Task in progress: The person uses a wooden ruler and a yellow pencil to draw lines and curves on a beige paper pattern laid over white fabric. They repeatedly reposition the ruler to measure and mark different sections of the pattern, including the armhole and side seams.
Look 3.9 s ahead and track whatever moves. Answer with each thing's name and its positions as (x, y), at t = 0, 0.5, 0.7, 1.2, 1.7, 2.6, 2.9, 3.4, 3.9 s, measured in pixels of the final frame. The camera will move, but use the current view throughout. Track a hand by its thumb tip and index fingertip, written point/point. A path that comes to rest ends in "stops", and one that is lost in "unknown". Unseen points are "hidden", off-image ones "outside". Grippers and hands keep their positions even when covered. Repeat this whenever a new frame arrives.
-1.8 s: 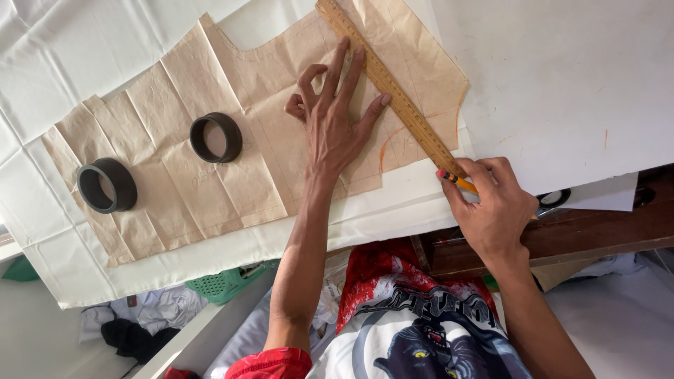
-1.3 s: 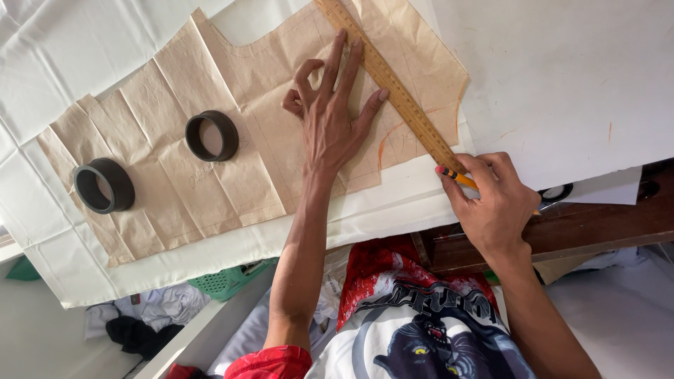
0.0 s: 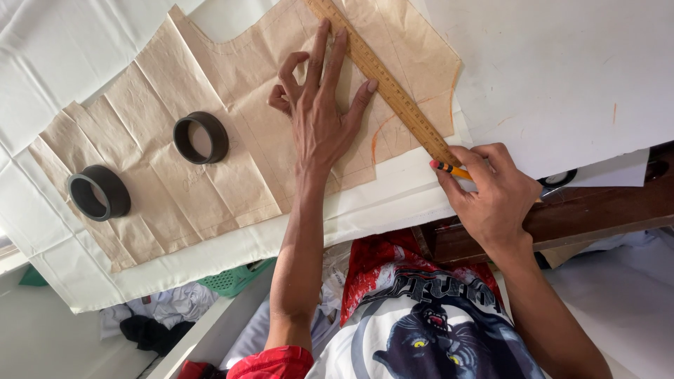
yellow pencil: (485, 182) (485, 182) (485, 181) (484, 180) (482, 181) (462, 81) (444, 93) outside outside
left hand: (373, 81)/(343, 33) (373, 80)/(343, 34) (373, 80)/(343, 34) (372, 83)/(343, 33) (376, 84)/(344, 37) (346, 68)/outside (360, 87)/(365, 47) (344, 100)/(354, 68) (348, 98)/(359, 60)
right hand: (440, 156)/(451, 149) (441, 157)/(450, 150) (439, 156)/(450, 149) (433, 157)/(450, 150) (435, 159)/(450, 150) (412, 87)/(432, 87) (397, 101)/(415, 105) outside outside

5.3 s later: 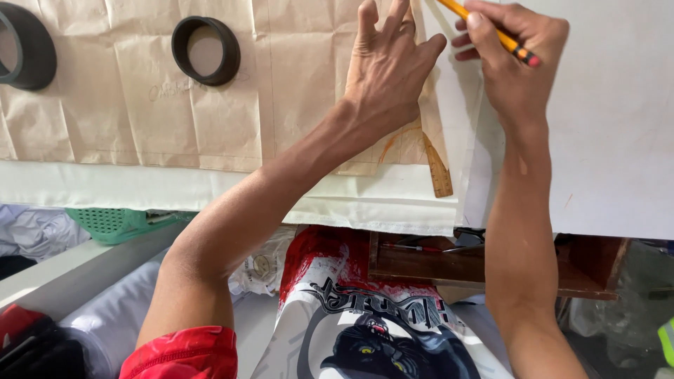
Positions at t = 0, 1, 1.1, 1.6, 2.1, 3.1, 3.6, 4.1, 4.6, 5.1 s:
wooden ruler: (421, 91) (425, 90) (424, 90) (422, 83) (424, 81) (424, 78) (424, 81) (419, 82) (430, 81) (640, 205)
yellow pencil: (484, 25) (473, 216) (468, 211) (581, 108) (483, 14) (486, 45) (572, 239) (476, 194) (481, 197) (494, 279)
left hand: (396, 85)/(420, 62) (399, 77)/outside (402, 80)/outside (400, 83)/(427, 13) (405, 78)/(416, 50) (406, 74)/(418, 53) (402, 73)/(410, 72) (427, 180)/(423, 127) (309, 268)/(327, 246) (286, 241)/(307, 220)
right hand: (475, 14)/(460, 5) (442, 195)/(446, 194) (441, 193)/(446, 192) (588, 109)/(580, 97) (481, 11)/outside (484, 42)/(470, 23) (581, 237)/(571, 231) (435, 170)/(456, 172) (454, 177)/(466, 184) (551, 280)/(550, 259)

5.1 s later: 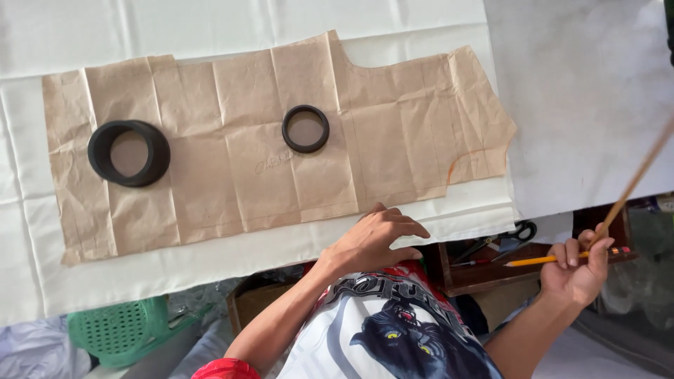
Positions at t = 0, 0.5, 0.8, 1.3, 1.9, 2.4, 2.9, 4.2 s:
wooden ruler: (645, 168) (612, 154) (605, 136) (614, 138) (608, 142) (592, 140) (610, 147) (541, 125)
yellow pencil: (567, 257) (560, 261) (571, 239) (591, 240) (591, 242) (581, 241) (590, 246) (577, 221)
left hand: (420, 256)/(427, 236) (430, 266)/(436, 250) (448, 259)/(452, 243) (477, 263)/(480, 251) (481, 266)/(483, 253) (479, 268)/(483, 255) (477, 272)/(481, 258) (464, 265)/(468, 248)
right hand: (612, 240)/(602, 226) (566, 236)/(572, 230) (579, 220)/(583, 225) (592, 225)/(586, 214) (590, 229)/(589, 218) (579, 228)/(578, 216) (594, 231)/(588, 222) (579, 186)/(566, 189)

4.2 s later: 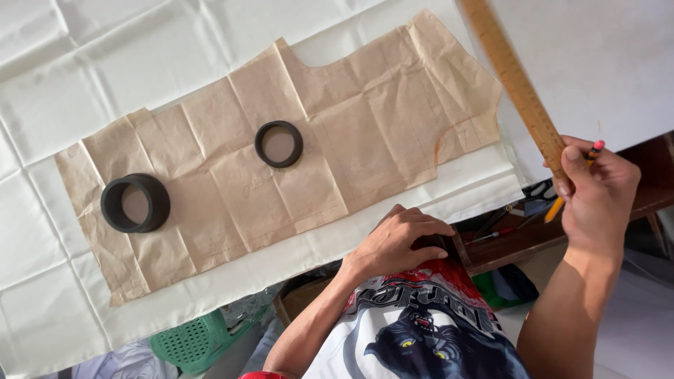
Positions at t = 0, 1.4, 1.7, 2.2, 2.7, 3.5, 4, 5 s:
wooden ruler: (514, 82) outside outside outside (573, 9) (561, 38) (407, 59) (399, 23)
yellow pencil: (574, 182) outside outside outside outside (669, 86) outside outside
left hand: (448, 254)/(453, 234) (554, 306)/(535, 260) (573, 254)/(548, 247) (567, 281)/(536, 260) (595, 298)/(565, 287) (621, 239)/(639, 240) (471, 108)/(461, 96) (420, 62)/(386, 49)
right hand: (568, 143)/(558, 147) outside (669, 26)/(664, 36) outside outside (652, 52)/(642, 70) outside (470, 12)/outside

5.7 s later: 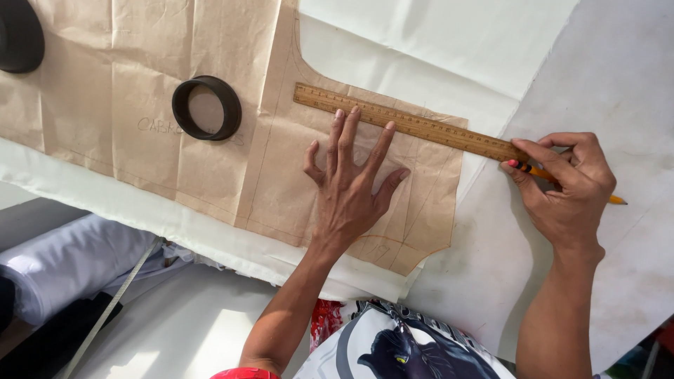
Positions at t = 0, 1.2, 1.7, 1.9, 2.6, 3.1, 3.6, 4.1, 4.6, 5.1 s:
yellow pencil: (567, 183) (565, 181) (565, 182) (566, 183) (517, 151) (494, 135) (493, 132) (498, 47) (456, 51) (515, 64)
left hand: (406, 167)/(393, 125) (405, 164)/(392, 126) (417, 176)/(394, 123) (418, 178)/(394, 123) (412, 178)/(392, 126) stops
right hand: (505, 155)/(521, 139) (505, 153)/(523, 138) (505, 152)/(523, 137) (506, 152)/(523, 137) (455, 123)/(463, 110) (448, 127)/(432, 104) (460, 125)/(432, 117) (505, 13)/(487, 43) (457, 13)/(446, 50) (519, 21)/(508, 58)

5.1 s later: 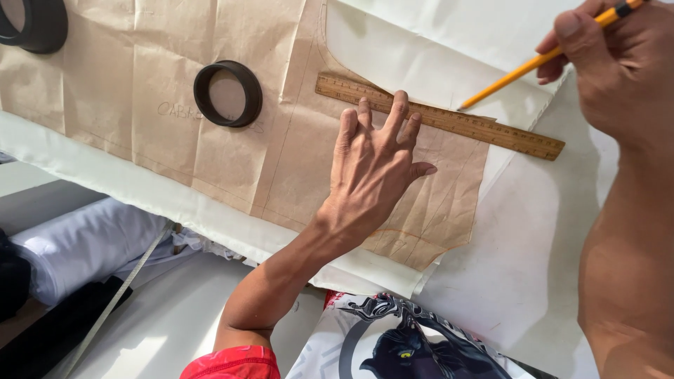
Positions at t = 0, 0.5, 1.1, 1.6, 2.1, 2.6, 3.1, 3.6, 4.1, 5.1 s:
wooden ruler: (438, 117) (439, 117) (436, 116) (437, 117) (435, 114) (435, 116) (421, 115) stops
yellow pencil: (553, 53) (519, 50) (606, 69) (513, 55) (641, 143) (587, 159) (569, 159) (571, 160) (575, 162) hidden
left hand: (434, 169)/(415, 112) (432, 171)/(413, 113) (434, 172)/(410, 114) (433, 174)/(411, 111) (433, 177)/(417, 107) (431, 184)/(408, 114) (374, 112)/(358, 96) (366, 106)/(359, 93) (367, 104)/(359, 94) (368, 102)/(356, 85)
right hand: (562, 6)/(545, 47) (532, 8)/(514, 44) outside/(635, 51) (516, 25)/(502, 51) (656, 102)/(645, 76) (527, 162)/(555, 138) (517, 160)/(537, 145) (516, 158)/(537, 143) (519, 156)/(542, 141) (648, 116)/(610, 122)

